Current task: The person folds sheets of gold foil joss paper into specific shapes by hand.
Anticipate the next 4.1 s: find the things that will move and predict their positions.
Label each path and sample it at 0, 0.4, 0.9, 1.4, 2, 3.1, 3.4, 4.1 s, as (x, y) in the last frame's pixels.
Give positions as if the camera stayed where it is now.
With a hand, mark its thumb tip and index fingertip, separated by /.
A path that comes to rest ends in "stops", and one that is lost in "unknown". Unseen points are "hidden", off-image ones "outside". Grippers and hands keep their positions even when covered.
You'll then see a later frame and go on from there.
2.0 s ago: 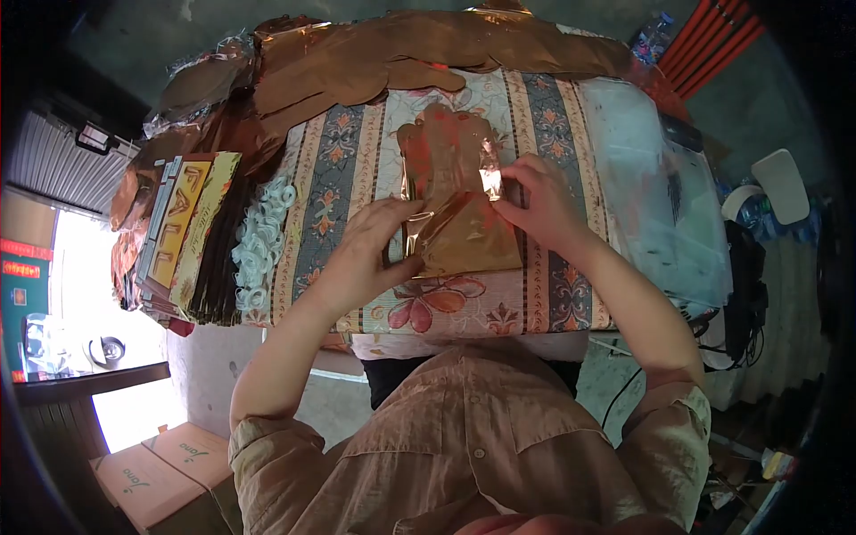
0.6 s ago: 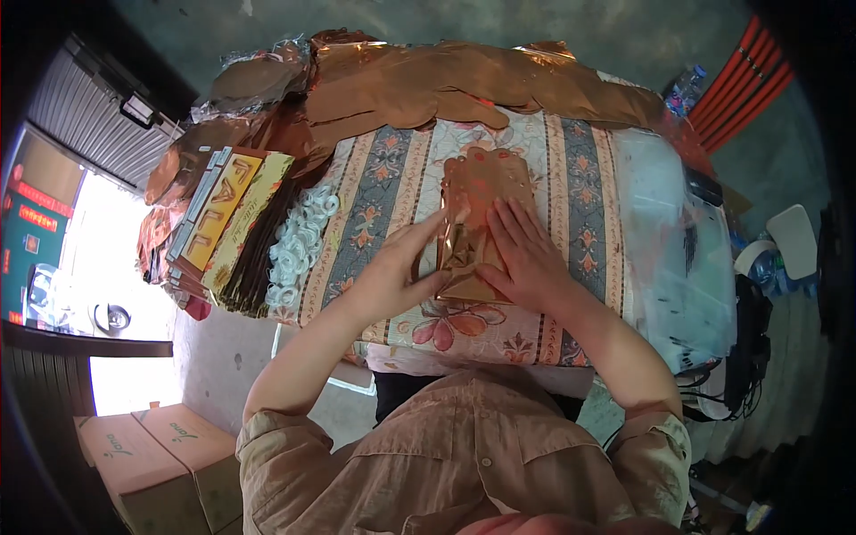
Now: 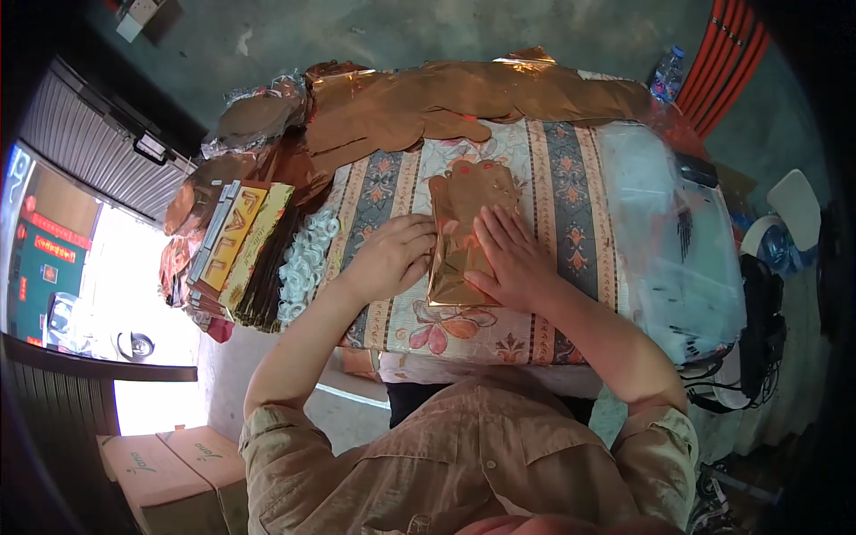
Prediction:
left hand: (425, 258)/(435, 240) (438, 247)/(434, 204) (438, 255)/(434, 215) (433, 252)/(429, 231) (423, 247)/(432, 234) (416, 314)/(419, 300) (421, 306)/(423, 284) (421, 294)/(427, 269)

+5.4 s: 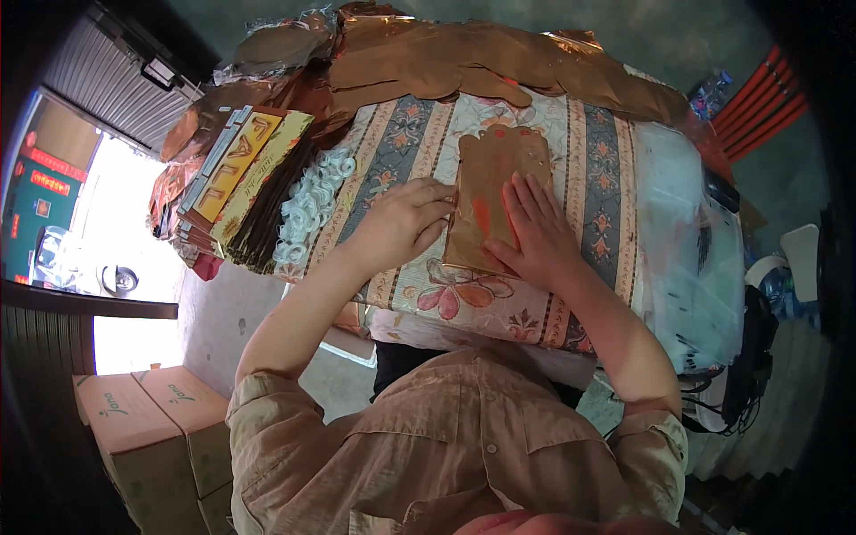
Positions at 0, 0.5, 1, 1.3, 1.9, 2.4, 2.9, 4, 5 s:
left hand: (440, 226)/(449, 210) (444, 221)/(459, 202) (462, 218)/(460, 168) (459, 218)/(464, 169) (461, 220)/(463, 207) stops

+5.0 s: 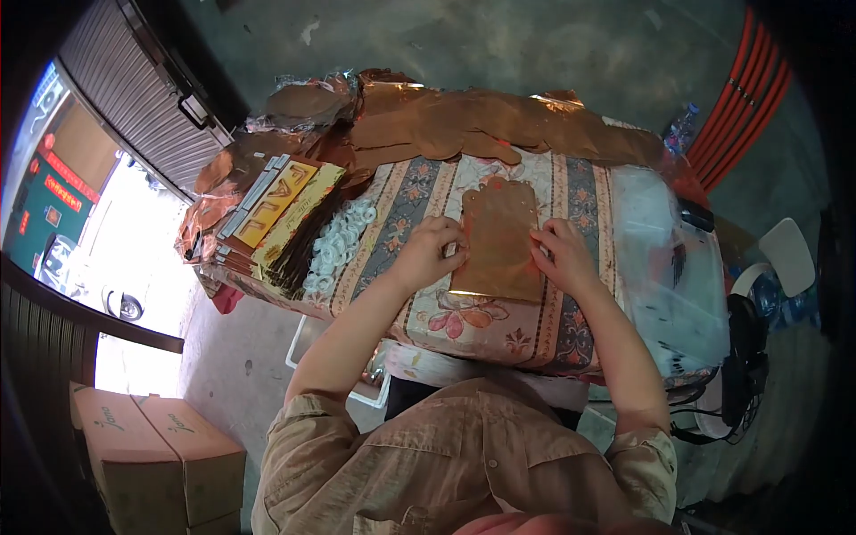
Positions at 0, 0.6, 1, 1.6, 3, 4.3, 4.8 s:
left hand: (463, 257)/(462, 247) (462, 255)/(463, 246) (464, 234)/(463, 218) (452, 160)/(449, 157) (474, 150)/(466, 148) (481, 251)/(482, 236) (482, 258)/(484, 247)

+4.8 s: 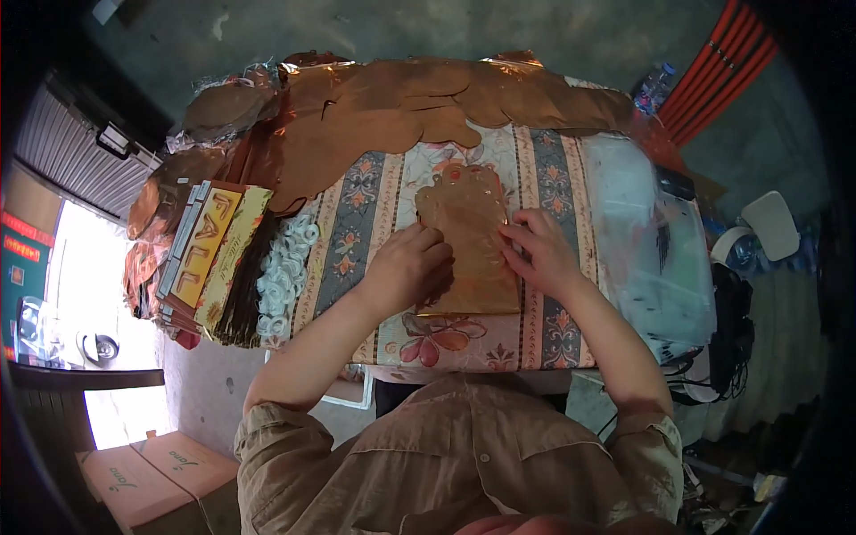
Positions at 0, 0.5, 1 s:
right hand: (509, 250)/(507, 231) (502, 213)/(511, 201) (491, 212)/(498, 208)

